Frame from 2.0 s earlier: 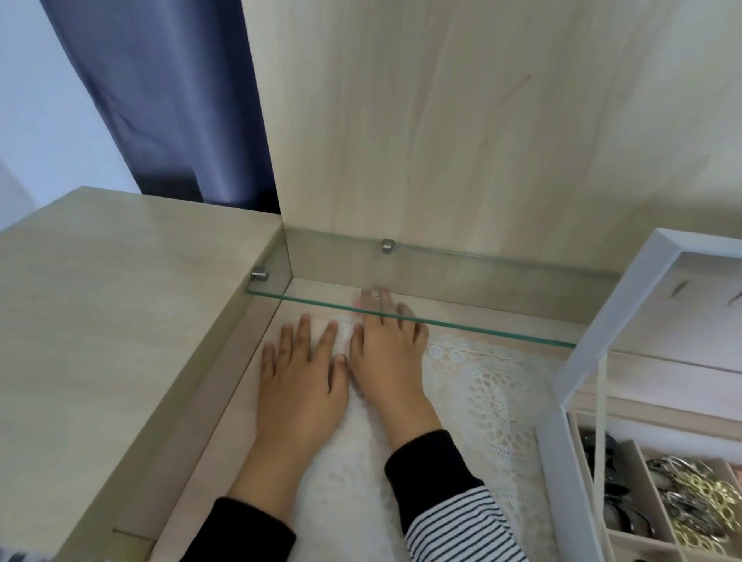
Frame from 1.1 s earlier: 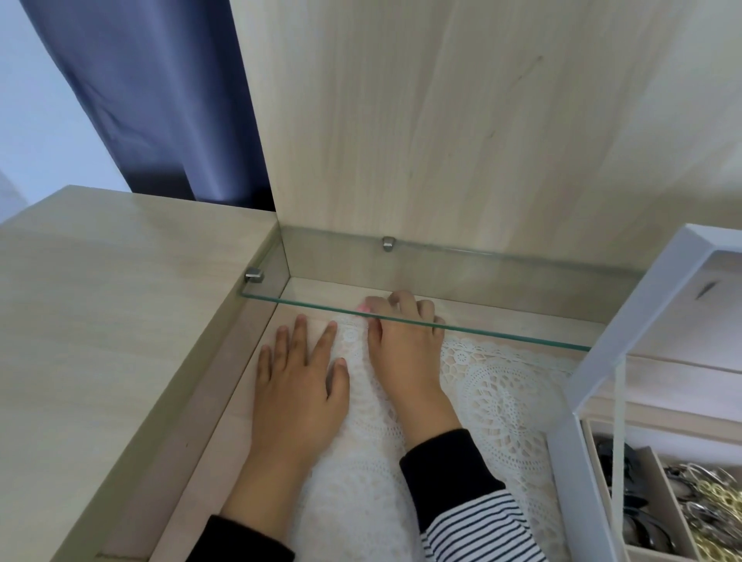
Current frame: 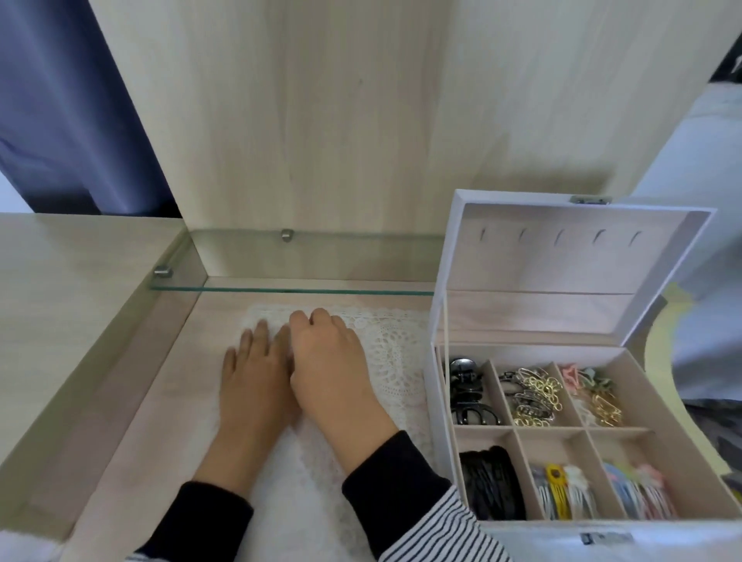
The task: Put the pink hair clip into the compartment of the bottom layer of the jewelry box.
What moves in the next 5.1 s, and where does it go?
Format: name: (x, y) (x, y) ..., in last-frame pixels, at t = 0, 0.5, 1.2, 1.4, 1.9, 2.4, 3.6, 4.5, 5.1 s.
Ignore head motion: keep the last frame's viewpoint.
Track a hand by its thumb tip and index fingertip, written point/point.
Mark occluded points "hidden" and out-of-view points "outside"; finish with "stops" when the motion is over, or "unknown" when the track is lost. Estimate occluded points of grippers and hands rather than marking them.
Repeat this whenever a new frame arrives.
pink hair clip: (340, 326) (479, 378) (670, 444) (667, 456) (668, 482) (675, 488) (673, 495) stops
left hand: (296, 362)/(278, 315) (430, 351)/(425, 325) (427, 345)/(428, 333) (426, 345)/(422, 333) (426, 346)/(418, 333) (425, 345)/(420, 334) (428, 347)/(426, 339) (435, 347)/(421, 343) (436, 346)/(437, 357)
right hand: (305, 345)/(295, 326) (446, 358)/(428, 359) (629, 423)/(598, 416) (625, 435)/(611, 432) (628, 456)/(633, 461) (630, 450)/(616, 445) (654, 445)/(629, 450) (639, 397)/(607, 409) (531, 401)/(531, 408)

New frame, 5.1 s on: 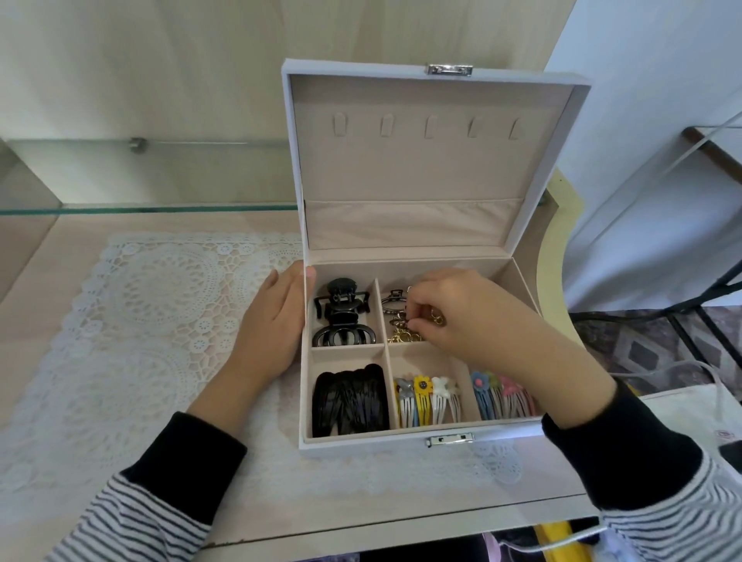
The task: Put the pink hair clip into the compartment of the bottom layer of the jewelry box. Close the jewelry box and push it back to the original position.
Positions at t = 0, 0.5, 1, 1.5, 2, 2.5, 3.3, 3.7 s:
white jewelry box: (415, 336) (415, 336) (421, 333) (423, 331) (421, 331) (388, 327) (267, 331) (267, 333)
left hand: (305, 265)/(322, 279) (304, 264)/(324, 276) (297, 268)/(305, 274) (292, 232)/(316, 228) (299, 227)/(319, 212) (269, 224)/(303, 221) (122, 224)/(155, 227) (132, 231)/(157, 231)
right hand: (408, 317)/(409, 323) (399, 289)/(398, 301) (529, 239)/(507, 237) (546, 204)/(507, 216) (539, 210)/(498, 207) (513, 201)/(473, 195) (384, 203)/(346, 203) (375, 204)/(340, 204)

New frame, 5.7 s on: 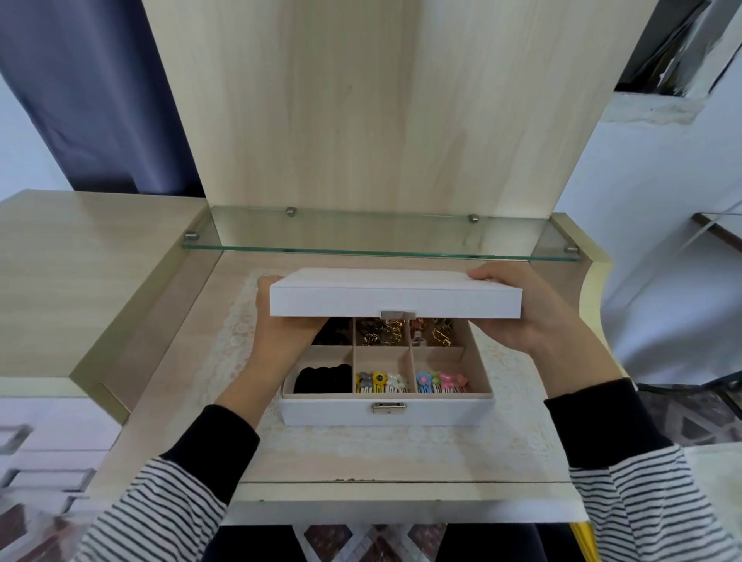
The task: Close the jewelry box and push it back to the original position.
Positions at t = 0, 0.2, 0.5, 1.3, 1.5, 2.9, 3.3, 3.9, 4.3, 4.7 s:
white jewelry box: (391, 342) (390, 344) (389, 343) (387, 348) (387, 347) (387, 346) (387, 348) (398, 335) (431, 323) (464, 320)
right hand: (466, 275)/(466, 277) (467, 281)/(477, 287) (466, 287)/(473, 293) (460, 314)/(443, 288) (460, 317)/(446, 287) (459, 316)/(443, 305) (477, 329)/(448, 322) (486, 314)/(458, 309) (517, 300)/(488, 295) (550, 303)/(521, 300)

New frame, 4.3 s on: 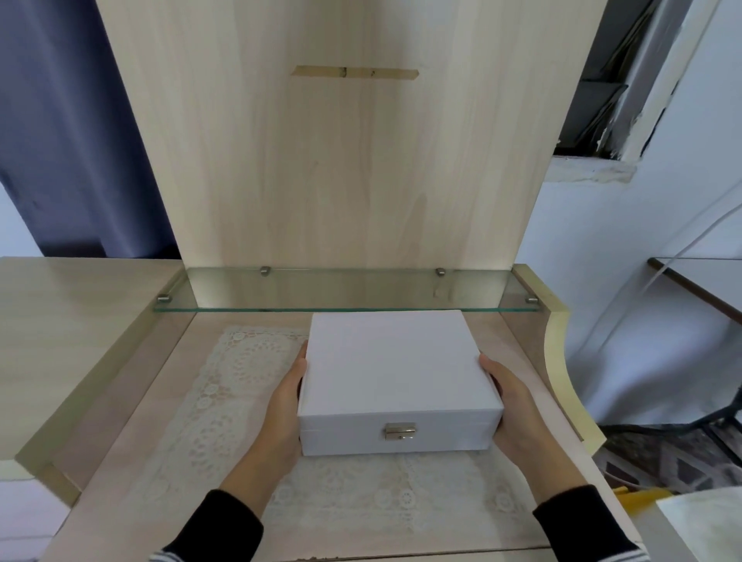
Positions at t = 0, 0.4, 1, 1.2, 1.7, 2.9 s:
white jewelry box: (397, 380) (429, 375) (451, 350) (453, 351) (455, 345) (464, 329)
left hand: (313, 353)/(339, 346) (348, 345)/(368, 334) (376, 324)/(391, 314) (379, 324)/(394, 317) (412, 364)/(387, 314) (436, 356)/(413, 307)
right hand: (478, 354)/(452, 348) (510, 355)/(484, 352) (533, 326)/(504, 332) (544, 325)/(504, 326) (490, 386)/(518, 330) (501, 359)/(549, 322)

